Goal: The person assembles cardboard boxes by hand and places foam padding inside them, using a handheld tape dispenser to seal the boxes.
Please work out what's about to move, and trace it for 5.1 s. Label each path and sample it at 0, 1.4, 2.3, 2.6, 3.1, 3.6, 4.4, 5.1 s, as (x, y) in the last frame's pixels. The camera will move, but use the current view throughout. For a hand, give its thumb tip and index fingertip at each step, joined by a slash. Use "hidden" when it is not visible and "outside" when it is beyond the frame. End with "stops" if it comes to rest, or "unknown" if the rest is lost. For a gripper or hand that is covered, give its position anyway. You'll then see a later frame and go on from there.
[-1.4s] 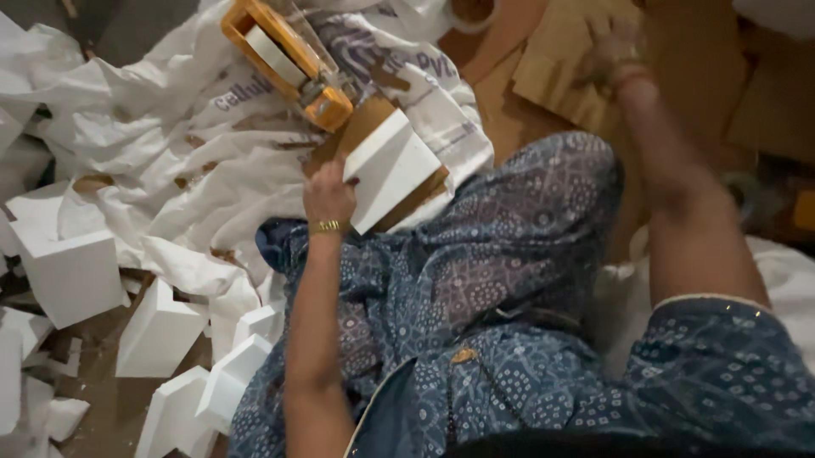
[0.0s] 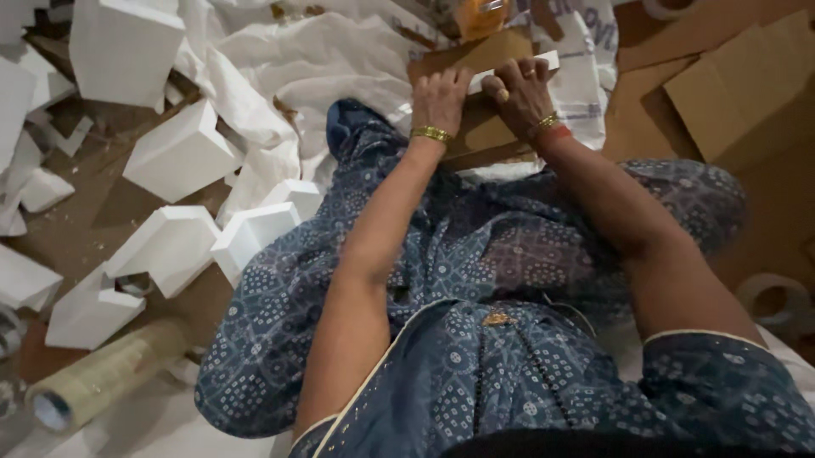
white foam corner piece: (481, 80) (475, 76) (478, 75) (482, 76) (474, 93) (482, 99) (484, 87) (523, 81)
brown cardboard sheet: (484, 125) (486, 117) (478, 114) (487, 112) (485, 127) (490, 133) (485, 123) (521, 120)
left hand: (458, 88)/(466, 77) (471, 97)/(475, 63) (469, 88)/(482, 64) (469, 90)/(483, 64) (460, 83)/(471, 81) (473, 93)/(483, 81) (440, 100)/(449, 82) (477, 87)/(483, 58)
right hand: (496, 91)/(492, 89) outside (504, 103)/(505, 108) (520, 85)/(521, 83) (489, 32)/(495, 37) (495, 60)/(492, 56) (520, 101)/(519, 66) (501, 9)/(504, 12)

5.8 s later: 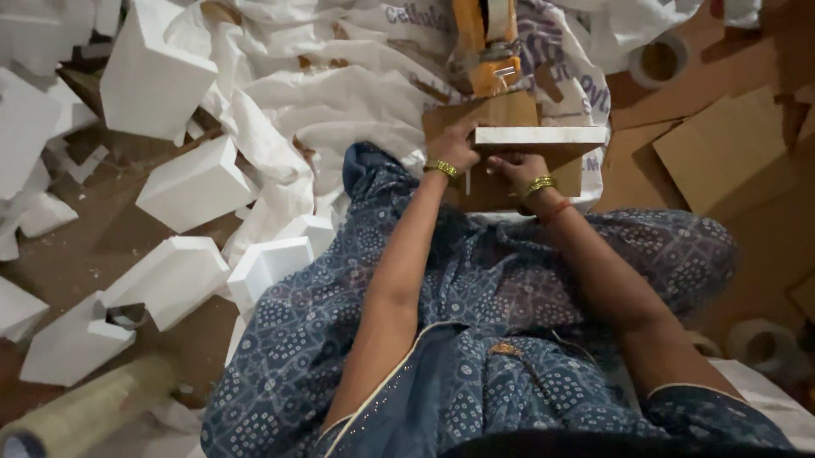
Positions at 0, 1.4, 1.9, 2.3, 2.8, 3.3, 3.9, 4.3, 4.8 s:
white foam corner piece: (537, 136) (525, 132) (526, 136) (514, 126) (513, 131) (494, 80) (476, 113) (501, 96) (473, 118)
brown cardboard sheet: (550, 163) (526, 170) (520, 173) (507, 158) (510, 166) (497, 129) (480, 156) (496, 139) (479, 156)
left hand: (473, 149)/(483, 124) (484, 144)/(481, 123) (483, 148)/(487, 132) (477, 148)/(456, 126) (468, 141)/(466, 126) (476, 129)/(450, 100) (455, 147)/(447, 121) (462, 128)/(471, 99) (468, 136)/(465, 112)
right hand: (493, 160)/(492, 161) (502, 93)/(508, 92) (492, 86)/(488, 90) (476, 105)/(478, 105) (501, 130)/(506, 121) (527, 130)/(549, 104) (510, 137)/(508, 101) (517, 129)/(530, 101) (490, 35)/(498, 33)

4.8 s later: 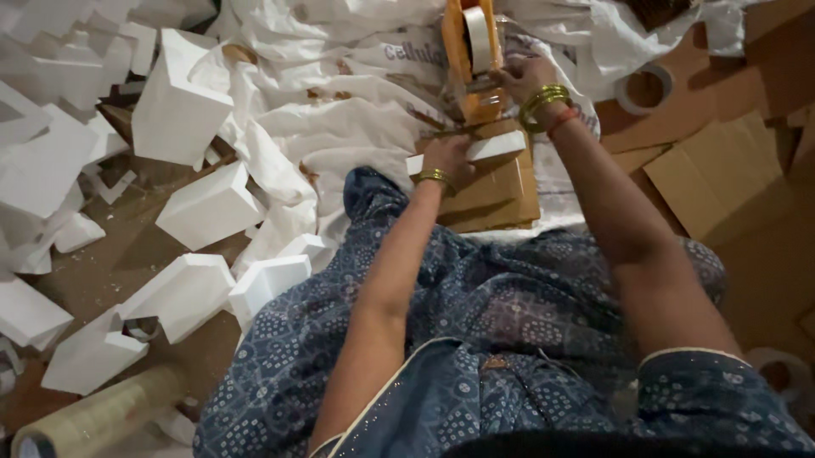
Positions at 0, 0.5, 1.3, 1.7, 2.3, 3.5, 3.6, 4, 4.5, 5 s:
white foam corner piece: (479, 149) (476, 148) (480, 153) (479, 154) (481, 161) (483, 164) (484, 163) (479, 166) (469, 161) (513, 162)
brown cardboard sheet: (484, 184) (482, 185) (482, 190) (483, 189) (489, 192) (473, 202) (472, 200) (464, 203) (470, 193) (514, 194)
left hand: (474, 165)/(471, 143) (468, 161)/(477, 142) (467, 165)/(475, 148) (459, 154)/(465, 151) (466, 160)/(469, 159) (480, 175)/(484, 152) (480, 174)/(484, 151) (477, 181)/(486, 158) (432, 180)/(434, 163) (478, 175)/(475, 144)
right hand: (494, 73)/(502, 71) (508, 148)/(506, 151) (504, 166)/(513, 165) (497, 126)/(501, 129) (489, 112)/(485, 111) (468, 203)/(470, 188) (452, 219)/(448, 202) (460, 192)/(460, 181) (506, 167)/(510, 149) (489, 94)/(496, 94)

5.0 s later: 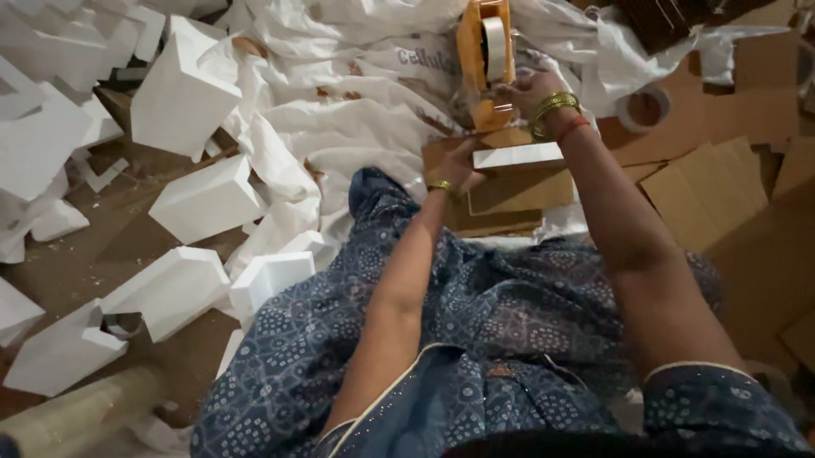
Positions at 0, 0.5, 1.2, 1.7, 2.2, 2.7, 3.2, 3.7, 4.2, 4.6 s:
white foam corner piece: (520, 156) (534, 145) (535, 148) (523, 157) (525, 149) (519, 147) (511, 153) (426, 170) hidden hidden
brown cardboard sheet: (520, 188) (515, 186) (546, 175) (525, 190) (526, 187) (518, 179) (515, 185) (460, 201) hidden hidden
white foam corner piece: (206, 200) (206, 200) (206, 200) (206, 200) (206, 200) (206, 200) (206, 200) (206, 200) (206, 200) (282, 140)
left hand: (484, 169)/(482, 138) (491, 169)/(494, 140) (496, 172)/(492, 142) (498, 177)/(491, 151) (503, 163)/(498, 144) (499, 166)/(484, 146) (473, 155)/(460, 140) (278, 155)/(253, 138) (243, 165)/(214, 151) (293, 133)/(290, 103)
right hand: (499, 87)/(506, 89) (514, 163)/(510, 161) (506, 171)/(515, 174) (511, 124)/(520, 117) (509, 101)/(503, 102) (499, 129)/(507, 125) (536, 168)/(527, 135) (484, 157)/(477, 129) (601, 98)/(600, 53) (575, 148)/(578, 98)

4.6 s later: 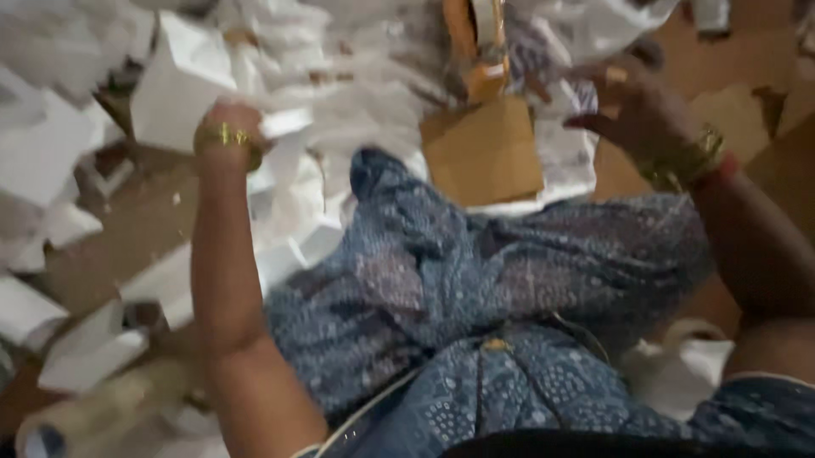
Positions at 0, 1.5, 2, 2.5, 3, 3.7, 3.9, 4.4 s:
white foam corner piece: (274, 146) (467, 175) (473, 172) (484, 169) (485, 170) (468, 143) (472, 144) (479, 143)
brown cardboard sheet: (709, 141) (709, 141) (709, 141) (709, 141) (728, 157) (481, 175) (483, 172) (493, 172)
left hand: (284, 137)/(279, 108) (434, 145)/(429, 135) (458, 160)/(445, 147) (453, 165)/(453, 140) (452, 165)/(456, 139) (460, 165)/(455, 147) (453, 155)/(454, 141) (450, 147)/(453, 139)
right hand: (568, 130)/(566, 79) (498, 163)/(486, 144) (495, 148)/(487, 123) unknown

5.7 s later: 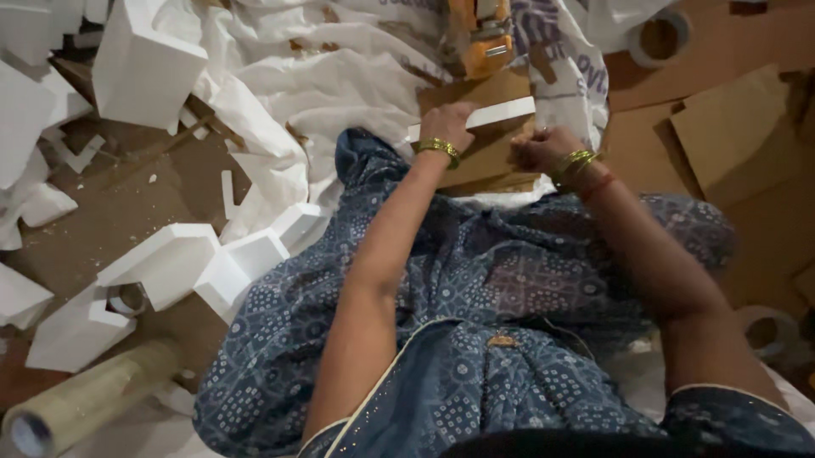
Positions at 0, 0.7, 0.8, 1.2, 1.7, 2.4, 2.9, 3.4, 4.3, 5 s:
white foam corner piece: (484, 117) (487, 123) (485, 122) (490, 128) (497, 124) (465, 120) (524, 120) (540, 113) (544, 112) (537, 112)
brown cardboard sheet: (484, 155) (489, 160) (493, 158) (496, 162) (503, 157) (472, 157) (518, 159) (528, 142) (525, 149) (530, 150)
left hand: (469, 130)/(480, 111) (462, 136)/(475, 117) (459, 132)/(472, 118) (465, 124)/(478, 118) (475, 126)/(480, 122) (427, 140)/(431, 116) (484, 137)/(478, 113) (487, 130)/(490, 104) (493, 138)/(486, 109) (497, 135)/(491, 115)
right hand: (515, 138)/(516, 145) (528, 118)/(538, 116) (530, 98)/(538, 95) (500, 70)/(497, 71) (512, 112)/(500, 107) (515, 119)/(511, 99) (495, 41)/(508, 46) (516, 136)/(515, 143) (522, 148)/(533, 142) (514, 57)/(506, 56)

